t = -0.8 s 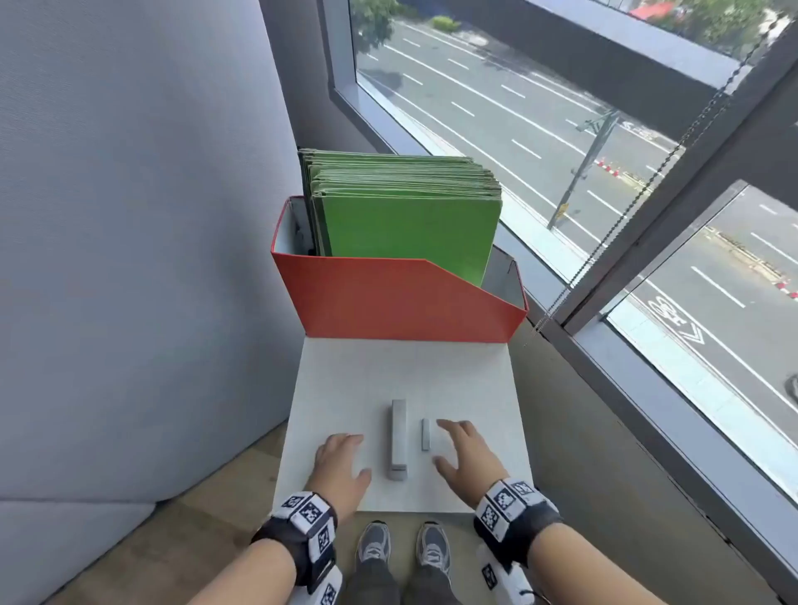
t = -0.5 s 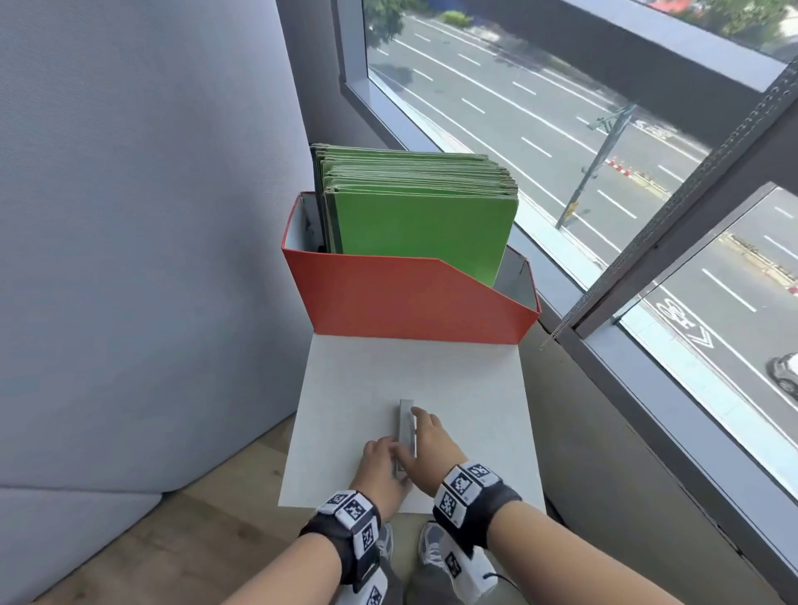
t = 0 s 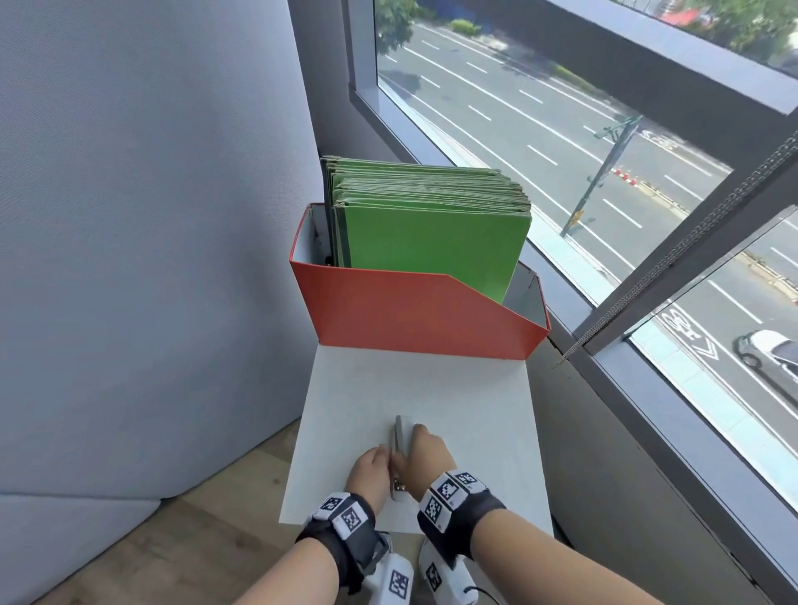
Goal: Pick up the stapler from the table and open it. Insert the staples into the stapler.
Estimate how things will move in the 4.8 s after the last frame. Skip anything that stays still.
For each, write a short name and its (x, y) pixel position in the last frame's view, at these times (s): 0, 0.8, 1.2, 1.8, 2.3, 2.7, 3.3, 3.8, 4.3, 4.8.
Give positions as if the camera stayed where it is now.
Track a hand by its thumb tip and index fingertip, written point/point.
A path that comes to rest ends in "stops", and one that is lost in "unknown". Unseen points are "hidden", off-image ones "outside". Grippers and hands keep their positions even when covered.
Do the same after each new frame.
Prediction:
grey stapler: (400, 447) (404, 453) (415, 439) (405, 466) (385, 452) (382, 441) (392, 419) stops
left hand: (384, 450)/(404, 463) (395, 443)/(407, 449) (400, 452)/(418, 450) (398, 432)/(430, 445) (375, 421)/(404, 435) (369, 411)/(398, 422) (376, 390)/(407, 399) (375, 389)/(407, 397) (371, 390)/(402, 398) (376, 393)/(409, 402)
right hand: (397, 446)/(415, 436) (422, 411)/(427, 417) (422, 364)/(436, 373) (397, 384)/(405, 397) (437, 447)/(452, 456) (435, 447)/(445, 457) (402, 467)/(418, 477) (401, 458)/(410, 462) (399, 457)/(394, 444) (399, 461)/(402, 454)

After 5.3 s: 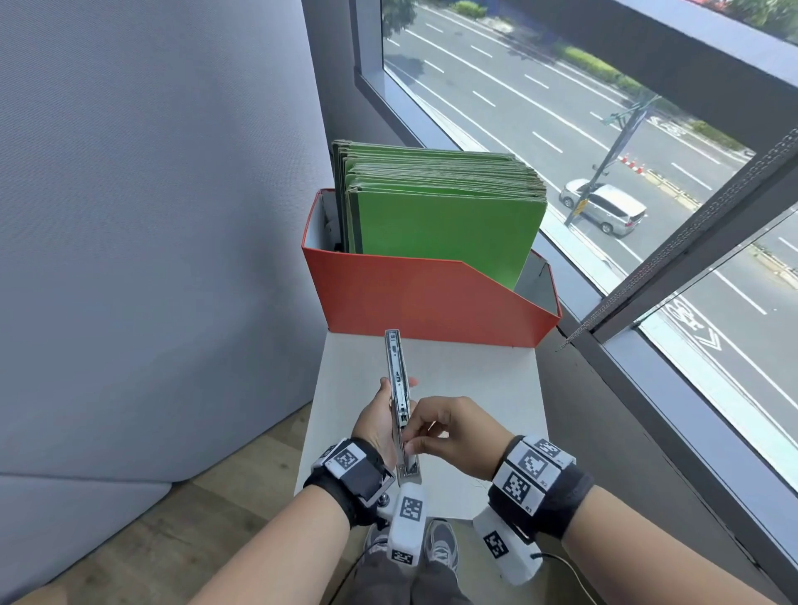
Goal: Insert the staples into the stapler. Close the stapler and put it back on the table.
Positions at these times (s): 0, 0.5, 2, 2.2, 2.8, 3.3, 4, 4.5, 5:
grey stapler: (400, 404) (403, 405) (426, 417) (431, 428) (425, 420) (418, 422) (412, 412) (392, 377) (380, 352)
left hand: (385, 377)/(417, 386) (390, 379)/(422, 388) (414, 385)/(442, 403) (422, 397)/(451, 420) (413, 430)/(443, 438) (417, 412)/(431, 412) (422, 401)/(425, 411) (408, 372)/(402, 381) (392, 344)/(389, 365)
right hand: (408, 445)/(408, 441) (409, 431)/(408, 430) (438, 356)/(434, 361) (434, 345)/(425, 356) (439, 335)/(431, 336) (427, 431)/(412, 410) (428, 443)/(421, 416) (453, 439)/(453, 430) (489, 470)/(476, 442)

